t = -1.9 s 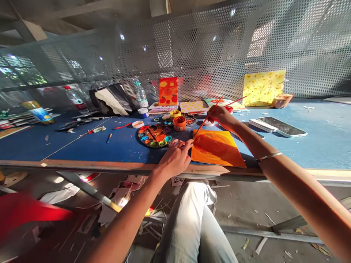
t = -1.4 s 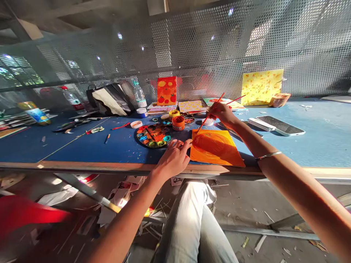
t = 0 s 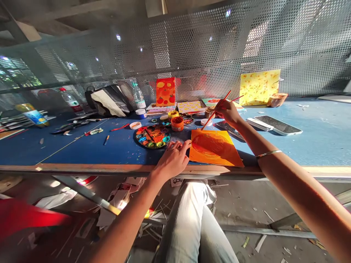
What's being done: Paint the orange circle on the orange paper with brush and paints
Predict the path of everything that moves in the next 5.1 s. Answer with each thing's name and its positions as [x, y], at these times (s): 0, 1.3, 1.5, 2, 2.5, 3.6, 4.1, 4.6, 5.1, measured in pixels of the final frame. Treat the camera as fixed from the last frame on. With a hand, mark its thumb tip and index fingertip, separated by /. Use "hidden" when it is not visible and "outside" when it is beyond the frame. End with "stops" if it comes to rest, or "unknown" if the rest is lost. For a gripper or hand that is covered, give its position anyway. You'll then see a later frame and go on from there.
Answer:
red-handled paintbrush: [216, 110] [220, 109] [218, 114] [220, 112] [225, 109] [217, 110] [223, 111] [225, 111] [228, 111]
right hand: [210, 109]/[217, 110] [217, 103]/[222, 110] [214, 106]/[220, 112] [216, 104]/[222, 111] [222, 100]/[227, 108] [212, 105]/[213, 106] [219, 104]/[222, 109] [221, 104]/[224, 110] [222, 105]/[226, 110]

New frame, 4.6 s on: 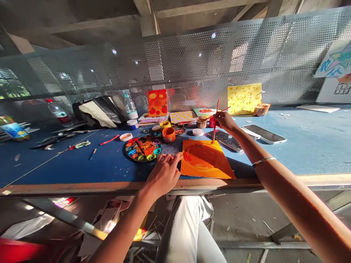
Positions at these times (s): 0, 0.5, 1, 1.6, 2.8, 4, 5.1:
orange painted paper: [205, 159] [205, 158] [204, 156] [201, 153] [200, 153] stops
red-handled paintbrush: [216, 121] [218, 121] [217, 118] [219, 119] [211, 118] [213, 119] [242, 102]
left hand: [175, 168]/[184, 155] [176, 168]/[183, 155] [175, 168]/[183, 155] [188, 174]/[184, 154] [185, 171]/[181, 152] [186, 171]/[181, 152] [183, 170]/[177, 148]
right hand: [211, 115]/[215, 120] [212, 115]/[216, 120] [212, 113]/[217, 119] [214, 112]/[220, 117] [208, 111]/[213, 117] [208, 115]/[214, 120] [248, 96]/[245, 100]

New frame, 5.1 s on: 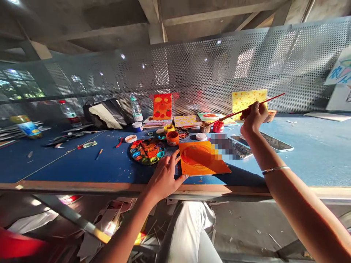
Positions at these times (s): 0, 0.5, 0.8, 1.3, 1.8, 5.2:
red-handled paintbrush: [247, 109] [189, 129] [190, 128] [192, 127] [191, 128] [218, 123]
left hand: [186, 174]/[181, 152] [184, 175]/[179, 152] [184, 177]/[179, 152] [184, 177]/[179, 153] [184, 176]/[179, 153] [184, 173]/[174, 147]
right hand: [254, 103]/[251, 107] [182, 125]/[189, 129] [185, 124]/[191, 130] [185, 125]/[191, 130] [185, 125]/[190, 130] [211, 121]/[211, 118]

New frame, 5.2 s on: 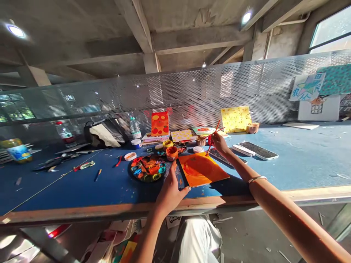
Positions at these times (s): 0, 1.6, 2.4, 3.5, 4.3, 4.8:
orange painted paper: [201, 169] [202, 175] [200, 185] [189, 154] [198, 170] [200, 179]
red-handled paintbrush: [213, 137] [225, 162] [235, 170] [229, 154] [237, 164] [232, 166]
left hand: [188, 187]/[176, 162] [180, 161]/[177, 155] [170, 175]/[166, 169] [168, 160]/[162, 152] [175, 161]/[171, 156] [173, 169]/[170, 163]
right hand: [207, 135]/[207, 133] [215, 169]/[215, 164] [225, 174]/[224, 170] [220, 158]/[223, 154] [229, 165]/[228, 162] [223, 173]/[224, 168]

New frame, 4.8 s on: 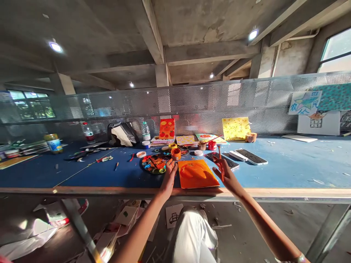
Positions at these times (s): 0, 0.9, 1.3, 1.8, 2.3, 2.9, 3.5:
red-handled paintbrush: [221, 163] [221, 160] [185, 143] [173, 147] [168, 149] [168, 146] [168, 144]
left hand: [176, 163]/[174, 159] [153, 162]/[152, 157] [143, 162]/[139, 158] [147, 167]/[144, 160] [150, 170]/[146, 160] stops
right hand: [213, 167]/[215, 165] [215, 156]/[207, 159] [175, 146]/[176, 153] [166, 152]/[166, 153] [166, 151]/[167, 153] [165, 146]/[166, 148] [166, 142]/[166, 144]

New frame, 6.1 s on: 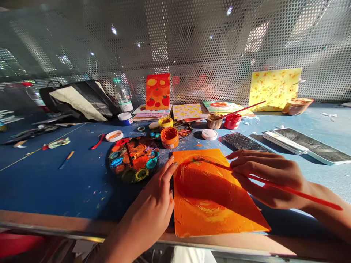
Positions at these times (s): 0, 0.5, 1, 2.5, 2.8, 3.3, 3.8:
red-handled paintbrush: hidden hidden [265, 176] [262, 129] outside hidden [264, 140]
left hand: [170, 193]/[178, 164] [170, 193]/[178, 165] [167, 192]/[178, 165] [159, 183]/[161, 160] stops

